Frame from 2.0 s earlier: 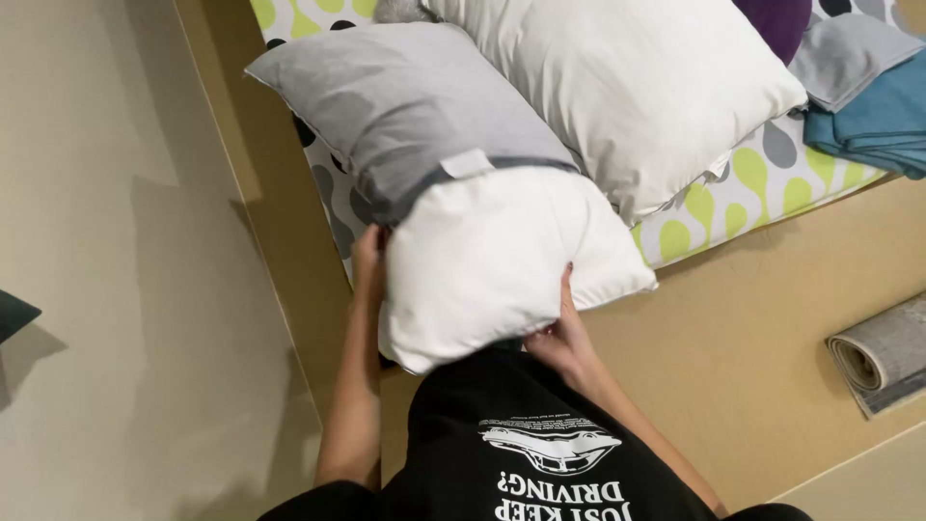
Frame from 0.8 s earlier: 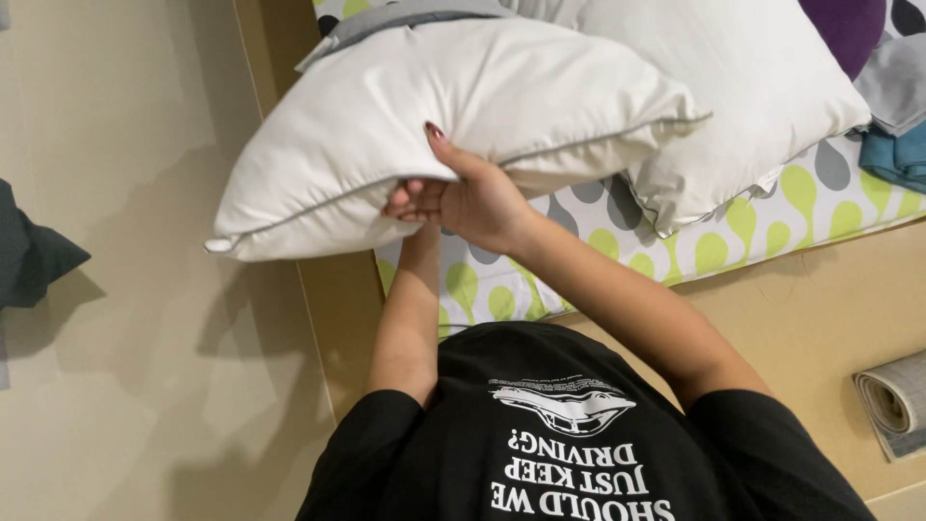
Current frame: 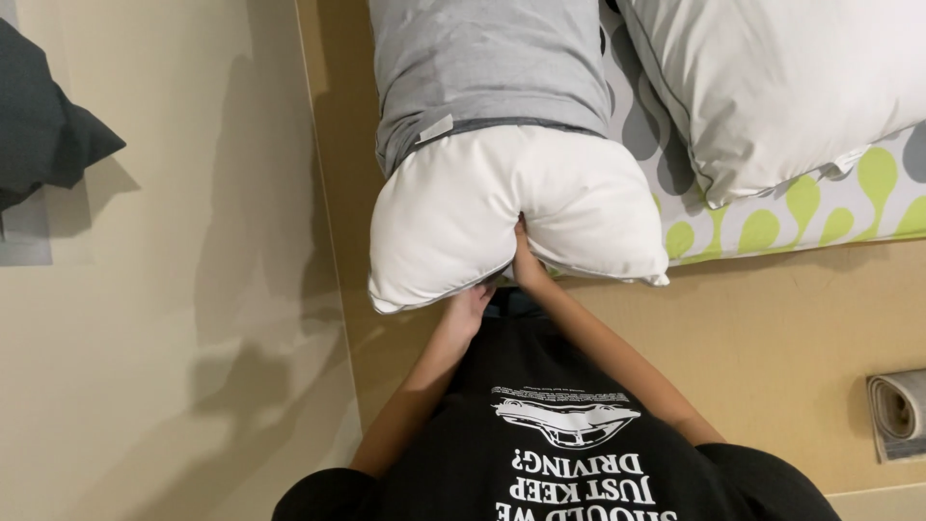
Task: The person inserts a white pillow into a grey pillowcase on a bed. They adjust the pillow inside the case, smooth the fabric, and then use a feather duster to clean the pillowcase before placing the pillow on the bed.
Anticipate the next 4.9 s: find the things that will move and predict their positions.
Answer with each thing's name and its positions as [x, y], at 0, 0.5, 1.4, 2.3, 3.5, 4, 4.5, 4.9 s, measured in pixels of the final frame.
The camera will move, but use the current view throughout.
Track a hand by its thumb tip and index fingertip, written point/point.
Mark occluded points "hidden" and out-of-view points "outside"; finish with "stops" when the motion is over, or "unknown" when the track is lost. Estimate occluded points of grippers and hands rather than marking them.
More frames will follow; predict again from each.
white pillow: [514, 195] [509, 228] [547, 262] [577, 288] [624, 293] [623, 307] [635, 318] [627, 328]
grey pillowcase: [489, 58] [493, 80] [499, 120] [493, 136] [505, 142] [526, 162] [529, 168] [530, 171]
left hand: [467, 268]/[480, 259] [429, 268]/[456, 259] [428, 267]/[408, 256] [470, 312]/[466, 287] [649, 196]/[653, 179] [660, 234]/[646, 211] [650, 237]/[650, 213] [649, 222]/[652, 221]
right hand: [518, 220]/[509, 204] [502, 283]/[498, 265] [556, 304]/[546, 296] [570, 317]/[563, 304] [574, 347]/[566, 312] [652, 354]/[643, 322] [681, 279]/[674, 254] [656, 302]/[643, 286]

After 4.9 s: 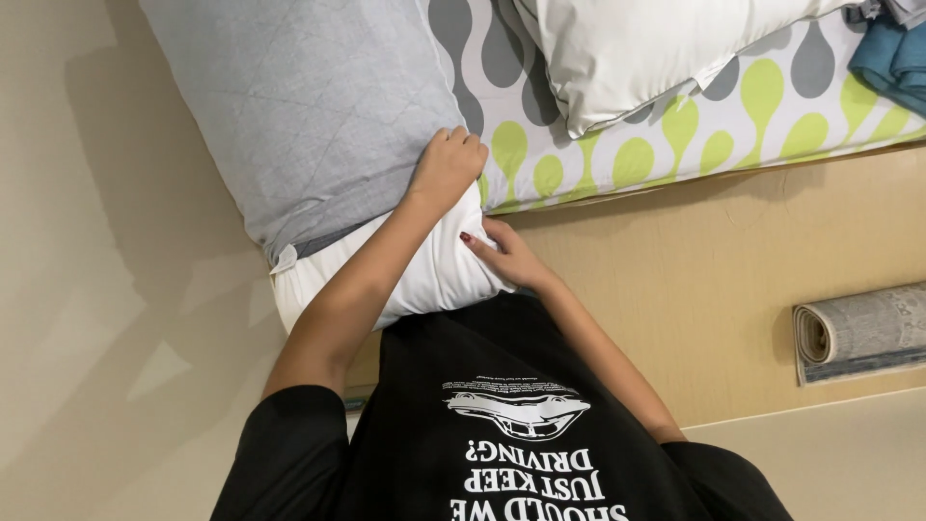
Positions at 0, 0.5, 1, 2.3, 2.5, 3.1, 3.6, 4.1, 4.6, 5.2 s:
white pillow: [441, 272] [371, 286] [361, 287] [399, 304] [403, 300] [399, 304] [368, 285] [373, 234] [411, 274] [415, 282]
grey pillowcase: [311, 101] [333, 120] [348, 131] [350, 168] [369, 169] [366, 170] [343, 161] [341, 126] [349, 142] [344, 148]
left hand: [465, 156]/[469, 154] [525, 245]/[523, 243] [447, 249]/[427, 205] [300, 300]/[278, 296] [318, 290]/[281, 283] [314, 295]/[314, 279] [261, 274]/[247, 257] [291, 303]/[292, 303] [319, 344]/[317, 332] [328, 330]/[310, 308]
right hand: [467, 243]/[463, 227] [480, 243]/[481, 227] [495, 226]/[502, 216] [493, 251]/[506, 232] [509, 246]/[514, 235] [469, 296]/[474, 285] [367, 318]/[362, 306] [328, 254]/[335, 235] [342, 282]/[352, 266] [395, 293]/[393, 299]

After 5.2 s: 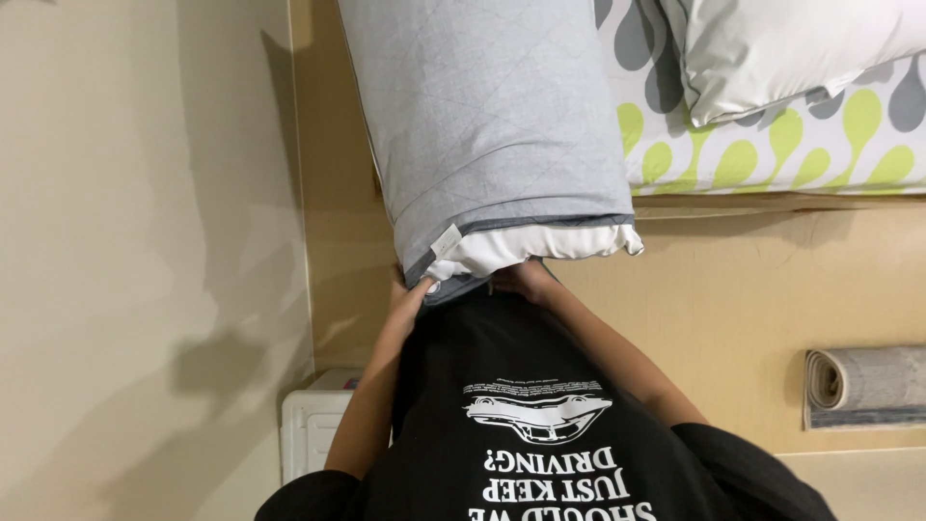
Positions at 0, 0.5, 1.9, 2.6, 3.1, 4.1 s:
white pillow: [521, 245] [545, 240] [559, 239] [601, 250] stops
grey pillowcase: [485, 101] [494, 95] [500, 97] [496, 124] [494, 135] [492, 127]
left hand: [433, 276]/[408, 256] [440, 270]/[442, 277] [464, 257]/[415, 243] [472, 282]/[448, 244] [432, 330]/[428, 321] [500, 284]/[500, 294]
right hand: [495, 254]/[488, 262] [559, 228]/[521, 223] [572, 253]/[557, 256] [565, 259]/[546, 262] [559, 256]/[543, 260] [566, 262]/[552, 267]

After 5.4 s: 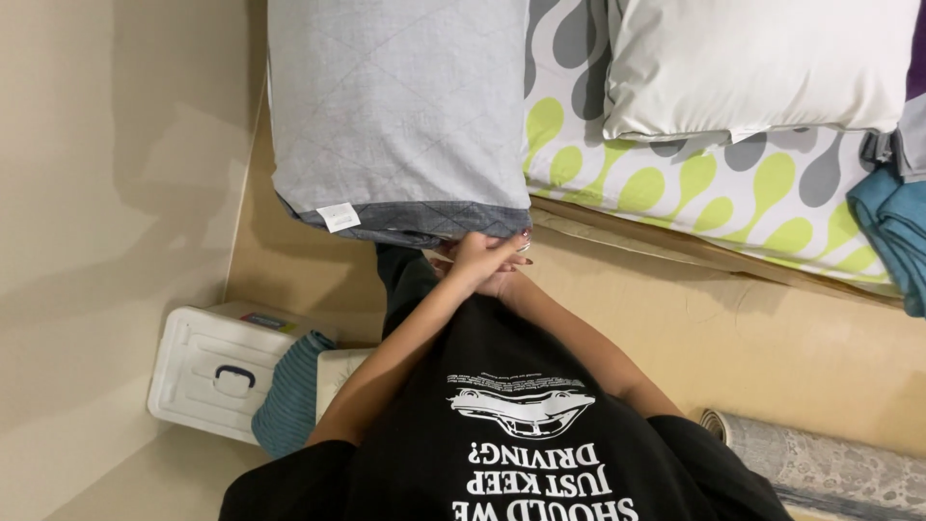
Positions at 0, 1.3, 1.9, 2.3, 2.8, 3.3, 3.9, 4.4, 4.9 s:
white pillow: hidden [473, 242] [502, 239] [518, 239] [521, 240] [525, 242] hidden hidden hidden
grey pillowcase: [398, 87] [421, 89] [435, 93] [438, 104] [424, 106] [432, 95] [439, 106] [436, 117] [434, 110]
left hand: [521, 236]/[522, 238] [444, 288]/[444, 274] [466, 270]/[474, 254] [485, 290]/[492, 274] [543, 239]/[544, 232] [517, 232]/[526, 232] [556, 247]/[557, 210] [524, 274]/[519, 258] [455, 271]/[447, 259]
right hand: [468, 245]/[457, 250] [469, 290]/[459, 269] [503, 250]/[497, 247] [523, 247]/[522, 241] [516, 259]/[512, 252] [537, 267]/[541, 265] [540, 286]/[539, 275] [544, 236]/[538, 232] [573, 222]/[569, 208]

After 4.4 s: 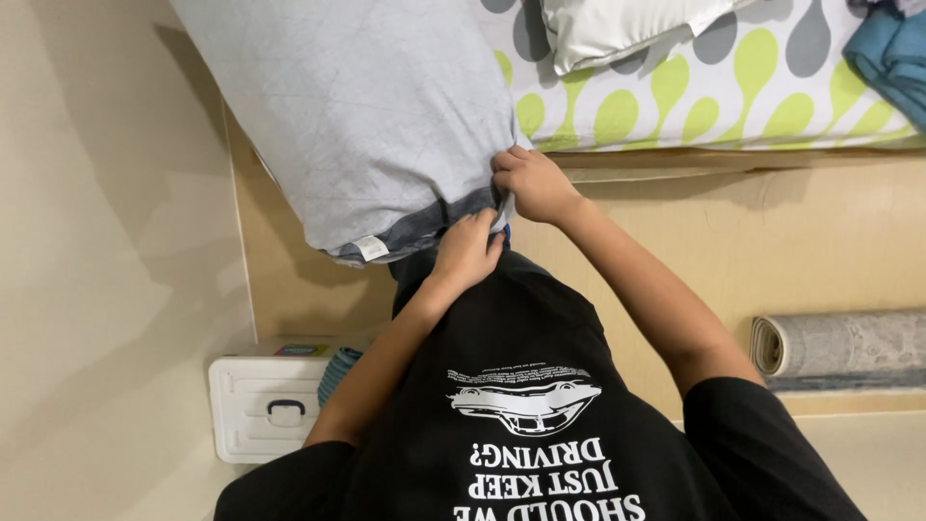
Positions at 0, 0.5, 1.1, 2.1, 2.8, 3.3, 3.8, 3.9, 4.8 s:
left hand: [502, 234]/[493, 220] [437, 250]/[425, 240] [391, 231]/[403, 252] [397, 269]/[385, 245] [366, 239]/[353, 241] [452, 233]/[445, 196] [448, 229]/[439, 233] [439, 245]/[433, 247] [377, 253]/[376, 248]
right hand: [509, 190]/[502, 188] [548, 166]/[541, 153] [536, 179]/[529, 165] [521, 209]/[524, 203] [505, 185]/[515, 167] [500, 231]/[497, 219] [492, 201]/[481, 183] [495, 208]/[487, 189] [524, 193]/[525, 173]

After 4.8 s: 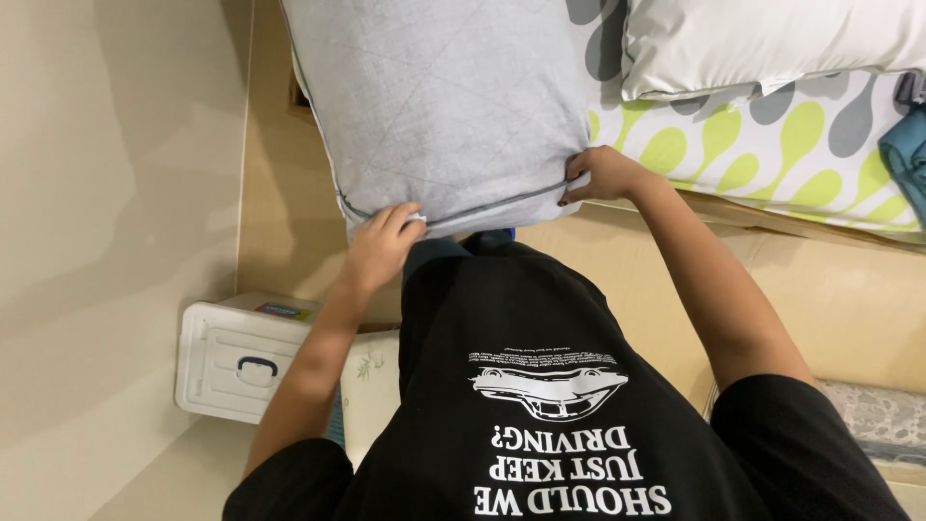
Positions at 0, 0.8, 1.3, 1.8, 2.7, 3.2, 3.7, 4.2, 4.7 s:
grey pillowcase: [441, 87] [432, 88] [431, 99] [430, 102] [432, 96] [427, 86] [429, 75] [420, 73] [406, 25]
left hand: [416, 233]/[418, 227] [367, 203]/[346, 200] [343, 257]/[355, 248] [334, 255]/[332, 250] [331, 256]/[326, 249] [341, 261]/[338, 254] [333, 262]/[329, 269] [315, 227]/[317, 229] [328, 142]/[342, 159]
right hand: [566, 205]/[570, 185] [589, 184]/[578, 167] [573, 208]/[556, 209] [580, 199]/[574, 202] [586, 207]/[588, 196] [585, 199]/[581, 199] [598, 203]/[599, 206] [598, 185]/[599, 186] [529, 117]/[557, 85]

